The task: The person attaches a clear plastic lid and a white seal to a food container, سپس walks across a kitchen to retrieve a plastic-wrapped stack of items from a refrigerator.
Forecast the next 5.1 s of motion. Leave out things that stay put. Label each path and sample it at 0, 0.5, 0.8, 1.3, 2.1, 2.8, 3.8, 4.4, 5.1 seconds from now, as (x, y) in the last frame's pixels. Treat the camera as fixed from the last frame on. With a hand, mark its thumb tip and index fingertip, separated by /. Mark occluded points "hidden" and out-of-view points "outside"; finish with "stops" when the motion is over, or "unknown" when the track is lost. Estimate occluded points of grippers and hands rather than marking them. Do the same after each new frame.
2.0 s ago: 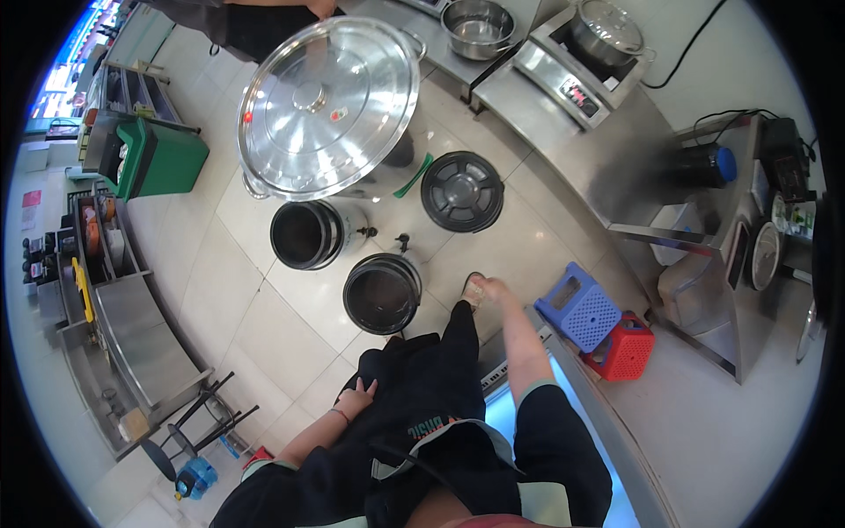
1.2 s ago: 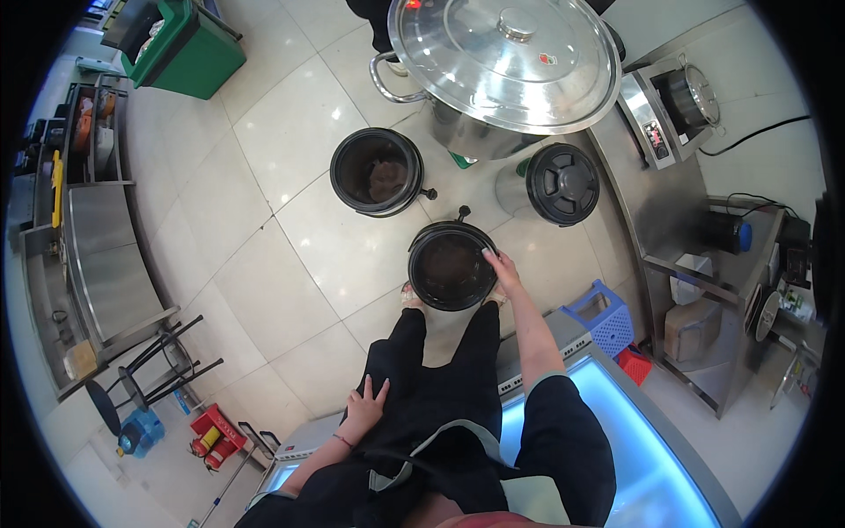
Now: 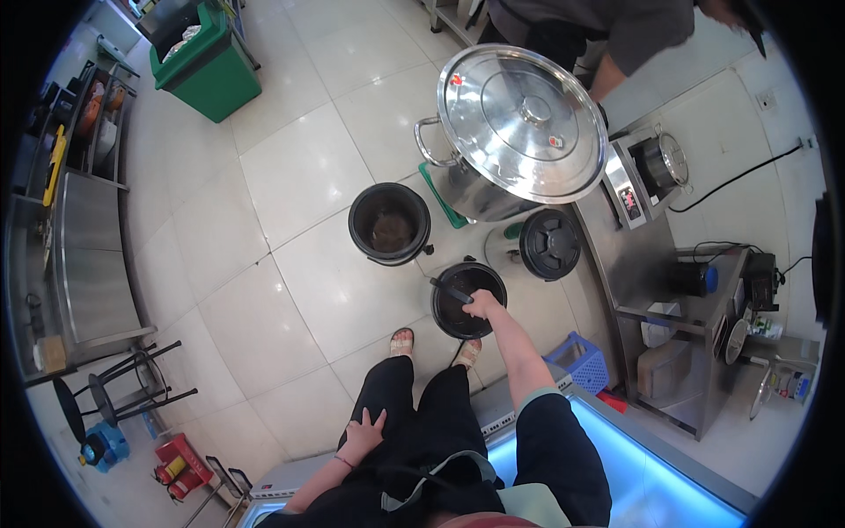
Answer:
blue plastic stool: (580, 364) (580, 364) (580, 364) (580, 364) (573, 371) (575, 349) (611, 342) (514, 396) (200, 370)
left hand: (384, 436)/(384, 412) (392, 418)/(395, 398) (401, 415)/(401, 396) (411, 428)/(422, 423) (385, 455)/(384, 448) (386, 454)/(379, 446) (461, 356)/(464, 321) (354, 383)/(351, 372) (178, 410)/(186, 388)
right hand: (464, 309)/(470, 310) (462, 313)/(470, 307) (453, 328)/(464, 307) (537, 353)/(549, 350) (569, 366)/(572, 378) (564, 347)/(577, 356) (614, 349)/(629, 360) (490, 417)/(535, 382) (238, 429)/(203, 361)

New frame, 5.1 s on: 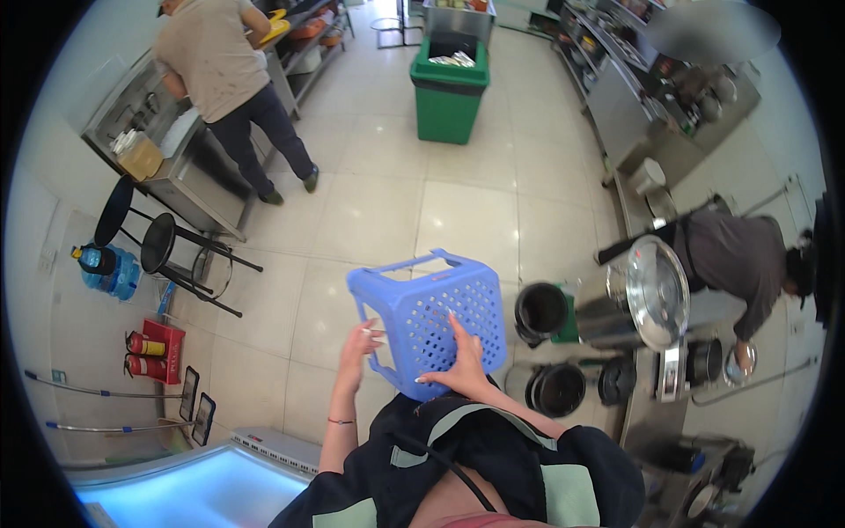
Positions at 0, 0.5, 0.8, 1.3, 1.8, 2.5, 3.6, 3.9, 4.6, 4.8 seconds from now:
blue plastic stool: (430, 321) (437, 162) (382, 100) (351, 72) (323, 64) (335, 62) (322, 73) stops
left hand: (366, 334)/(373, 322) (417, 204)/(406, 203) (381, 128)/(369, 134) (355, 81)/(344, 85) (339, 64)/(324, 65) (338, 60)/(327, 67) (299, 8)/(294, 6) outside outside outside
right hand: (425, 382)/(455, 317) (428, 196)/(450, 160) (387, 131)/(388, 102) (376, 60)/(374, 54) (377, 34)/(375, 32) (375, 36)/(376, 38) (308, 18)/(302, 16) (311, 23)/(302, 24) outside outside

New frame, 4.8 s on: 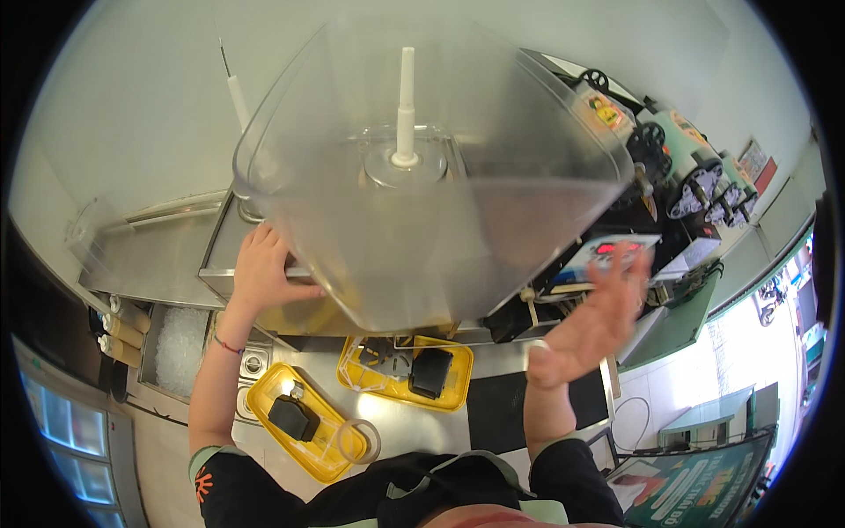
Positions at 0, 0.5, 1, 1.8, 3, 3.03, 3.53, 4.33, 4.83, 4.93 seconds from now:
white ring seal: (358, 441) (358, 441) (358, 441) (358, 441) (430, 448) (433, 456) outside (160, 433) (134, 379) (136, 377)
left hand: (319, 290)/(301, 229) (324, 289)/(304, 227) (325, 297)/(304, 233) (327, 278)/(284, 209) outside outside outside (147, 425)/(159, 428) (71, 284)/(70, 274) (65, 255)/(61, 242)
right hand: (527, 342)/(631, 279) (501, 270)/(629, 190) (592, 184)/(616, 174) (407, 442)/(397, 441) (444, 445)/(444, 434) (441, 453)/(440, 443) outside (175, 415)/(175, 417) (153, 377)/(153, 375) (157, 381)/(157, 380)

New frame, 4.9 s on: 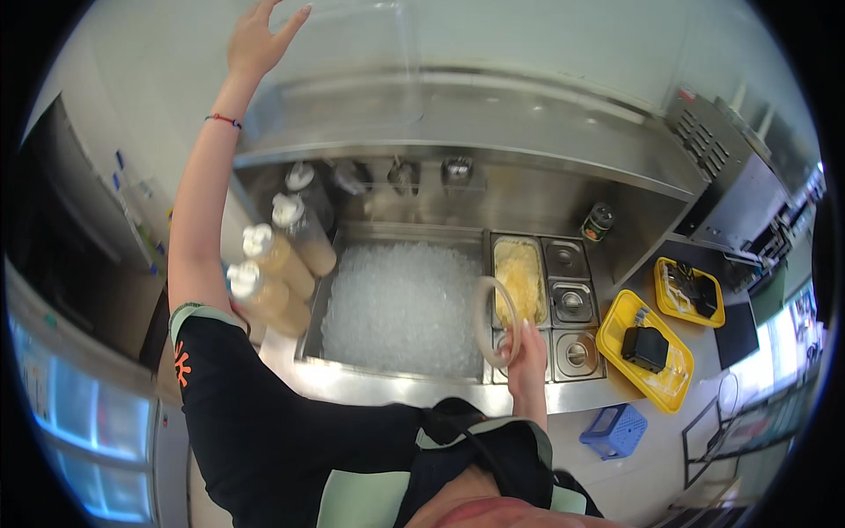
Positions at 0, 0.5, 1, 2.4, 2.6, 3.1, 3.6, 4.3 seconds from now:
white ring seal: (496, 321) (541, 484) outside (715, 376) (709, 366) (772, 430) (802, 337) (772, 318)
clear plastic dispenser tank: (341, 73) (337, 58) (561, 290) (746, 426) (763, 389) (768, 332) (760, 321) (766, 319)
left hand: (307, 14)/(287, 1) outside/(311, 15) (667, 79)/(622, 56) (771, 416)/(766, 406) (785, 380)/(777, 373) (784, 337)/(775, 331) (779, 331)/(773, 328) (772, 303)/(771, 301)
right hand: (523, 326)/(512, 326) (554, 488)/(539, 479) outside outside outside (762, 441)/(761, 442) (798, 339)/(797, 335) (767, 312)/(765, 313)

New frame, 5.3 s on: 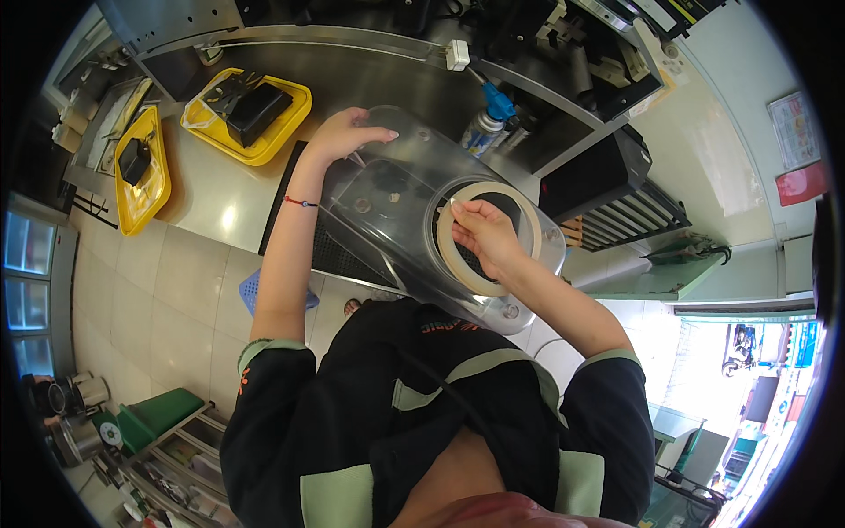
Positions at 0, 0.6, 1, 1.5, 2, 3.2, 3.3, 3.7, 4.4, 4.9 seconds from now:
white ring seal: (488, 238) (543, 245) (533, 262) (487, 188) (511, 214) (468, 232) (468, 232) (467, 234) (447, 209) (546, 244)
clear plastic dispenser tank: (433, 218) (445, 223) (444, 246) (444, 246) (444, 246) (403, 233) (403, 234) (411, 236) stops
left hand: (388, 136)/(362, 117) (386, 109)/(378, 107) (416, 147)/(422, 134) (421, 178)/(435, 164) (436, 163)/(442, 143) (338, 186)/(311, 151) (361, 187)/(327, 123) (387, 198)/(356, 161) (423, 182)/(437, 188) (436, 185)/(416, 187)
right hand: (456, 203)/(456, 208) (604, 189)/(612, 201) (593, 207)/(611, 236) (557, 176)/(551, 165) (477, 191)/(473, 199) (415, 217)/(416, 232) (414, 222)/(418, 236) (395, 234)/(412, 246) (589, 168)/(575, 175) (526, 219)/(506, 200)

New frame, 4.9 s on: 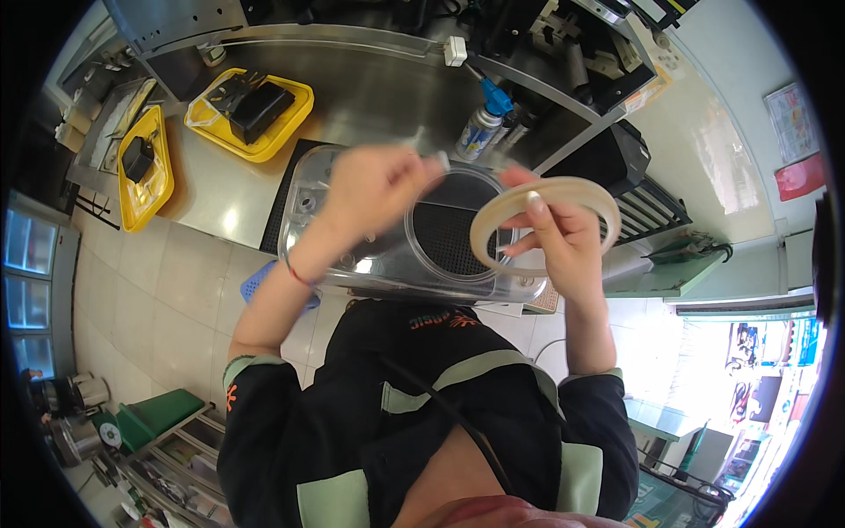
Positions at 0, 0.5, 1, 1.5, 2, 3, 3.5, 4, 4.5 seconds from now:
white ring seal: (545, 226) (470, 221) (467, 222) (465, 225) (466, 224) (467, 218) (468, 229) (463, 209) (459, 207)
clear plastic dispenser tank: (416, 227) (411, 225) (412, 223) (412, 221) (411, 222) (411, 221) (410, 226) (418, 216) (441, 213)
left hand: (434, 171)/(414, 175) (395, 154)/(364, 156) (393, 156)/(362, 154) (397, 156)/(363, 155) (399, 154)/(363, 155) (399, 151)/(363, 152) (399, 155)/(364, 152) (495, 247)/(482, 239) (499, 261)/(484, 260)
right hand: (524, 201)/(503, 184) (425, 197)/(417, 207) (426, 199)/(419, 212) (420, 195)/(415, 212) (422, 246)/(430, 251) (467, 270)/(467, 265) (480, 278)/(479, 272) (549, 205)/(549, 191) (532, 216)/(527, 207)

